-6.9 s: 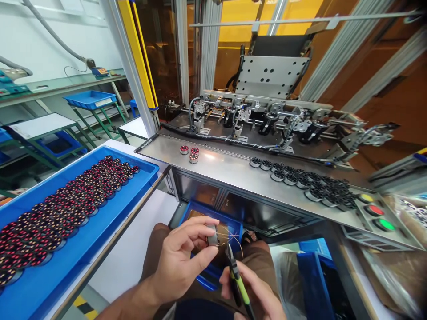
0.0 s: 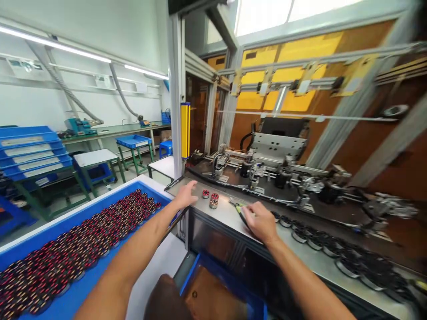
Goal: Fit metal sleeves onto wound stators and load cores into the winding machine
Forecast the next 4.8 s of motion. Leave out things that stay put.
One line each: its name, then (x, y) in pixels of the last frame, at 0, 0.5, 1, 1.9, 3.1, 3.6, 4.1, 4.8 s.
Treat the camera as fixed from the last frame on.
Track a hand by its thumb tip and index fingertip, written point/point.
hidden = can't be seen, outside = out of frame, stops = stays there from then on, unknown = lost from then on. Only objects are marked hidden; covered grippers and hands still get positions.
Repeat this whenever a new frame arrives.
red-wound stator with metal sleeve: (206, 194) (198, 191) (225, 290) (232, 300) outside outside outside outside
left hand: (199, 194)/(198, 189) (205, 198)/(200, 182) (223, 306)/(216, 269) (239, 304)/(236, 281) outside/(244, 284) outside/(251, 313) outside/(258, 317) outside
right hand: (244, 207)/(247, 207) (245, 204)/(248, 202) (245, 299)/outside outside outside outside outside outside

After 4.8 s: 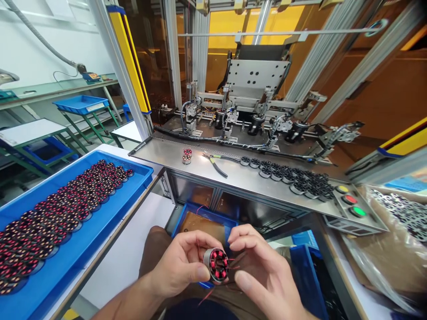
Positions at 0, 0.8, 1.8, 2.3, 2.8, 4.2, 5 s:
red-wound stator with metal sleeve: (216, 264) (223, 266) (218, 262) (213, 244) (215, 249) (215, 262) (225, 264)
left hand: (208, 280)/(220, 252) (215, 265)/(226, 252) (224, 294)/(222, 252) (221, 265)/(213, 234) (223, 276)/(216, 240) (215, 275)/(222, 247) (234, 297)/(228, 251)
right hand: (240, 268)/(234, 254) (227, 260)/(231, 273) (236, 259)/(236, 271) (253, 281)/(241, 254) (231, 256)/(232, 269) (235, 281)/(230, 283) (243, 280)/(235, 280)

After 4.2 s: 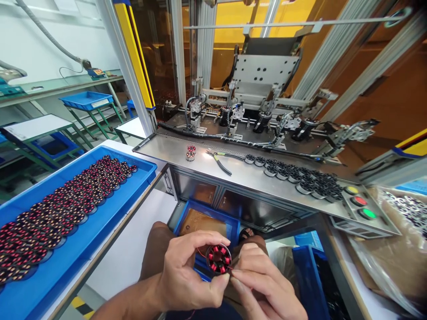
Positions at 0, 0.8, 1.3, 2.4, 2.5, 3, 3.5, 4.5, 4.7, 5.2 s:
red-wound stator with metal sleeve: (219, 259) (229, 262) (229, 254) (230, 260) (229, 252) (228, 255) (226, 256) (232, 261) (231, 260) (232, 266)
left hand: (218, 272)/(226, 245) (238, 294)/(233, 248) (242, 289)/(225, 234) (225, 270)/(230, 257) (225, 269)/(227, 252) (233, 284)/(220, 241) (229, 279)/(220, 242) (233, 266)/(235, 262) (233, 267)/(233, 261) (207, 245)/(226, 242)
right hand: (238, 279)/(235, 280) (248, 278)/(240, 278) (249, 262)/(244, 266) (250, 262)/(243, 265) (249, 262)/(243, 264) (238, 245)/(235, 262) (235, 243)/(234, 260) (247, 281)/(253, 249) (248, 272)/(243, 264) (253, 266)/(245, 271)

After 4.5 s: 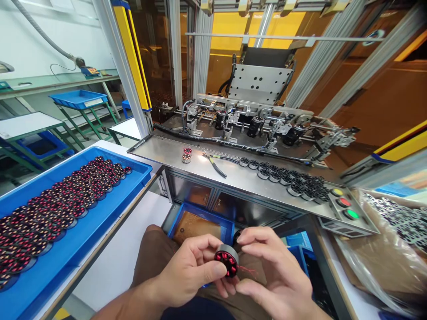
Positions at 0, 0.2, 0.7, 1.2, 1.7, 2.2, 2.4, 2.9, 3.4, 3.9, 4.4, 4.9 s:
red-wound stator with metal sleeve: (227, 261) (226, 260) (228, 267) (222, 259) (223, 250) (225, 247) (231, 249) (224, 233) (226, 247) (229, 255) (225, 249) (224, 254)
left hand: (228, 267)/(230, 263) (228, 268)/(228, 262) (203, 246)/(221, 243) (208, 263)/(212, 241) (210, 263)/(213, 231) (227, 274)/(223, 235) (227, 269)/(222, 235) (224, 253)/(216, 236) (224, 272)/(218, 245) (237, 284)/(235, 242) (230, 270)/(231, 238) (224, 269)/(233, 246)
right hand: (242, 281)/(247, 249) (242, 272)/(238, 264) (247, 266)/(240, 271) (247, 260)/(241, 265) (247, 248)/(243, 257) (250, 246)/(247, 258) (251, 245)/(248, 257) (233, 251)/(233, 271) (246, 256)/(220, 258) (235, 262)/(237, 246) (240, 257)/(240, 269) (264, 264)/(258, 261)

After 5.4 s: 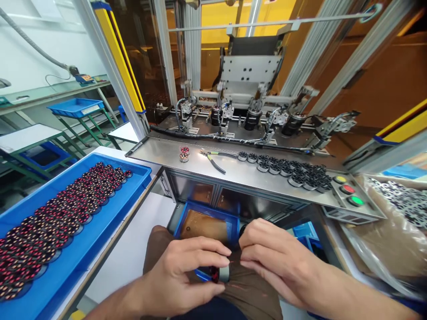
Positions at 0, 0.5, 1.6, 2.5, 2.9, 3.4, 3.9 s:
green and black cutting pliers: (211, 158) (210, 158) hidden (230, 272) (227, 278) (227, 270) (225, 269)
red-wound stator with metal sleeve: (221, 271) (191, 232) (206, 230) (206, 236) (203, 238) (204, 242) (206, 245)
left hand: (220, 290)/(235, 268) (193, 237)/(194, 225) (212, 242)/(210, 219) (212, 250)/(209, 225) (203, 247)/(206, 234) (204, 251)/(208, 237) (206, 258)/(211, 243)
right hand: (249, 263)/(242, 271) (210, 169)/(213, 154) unknown

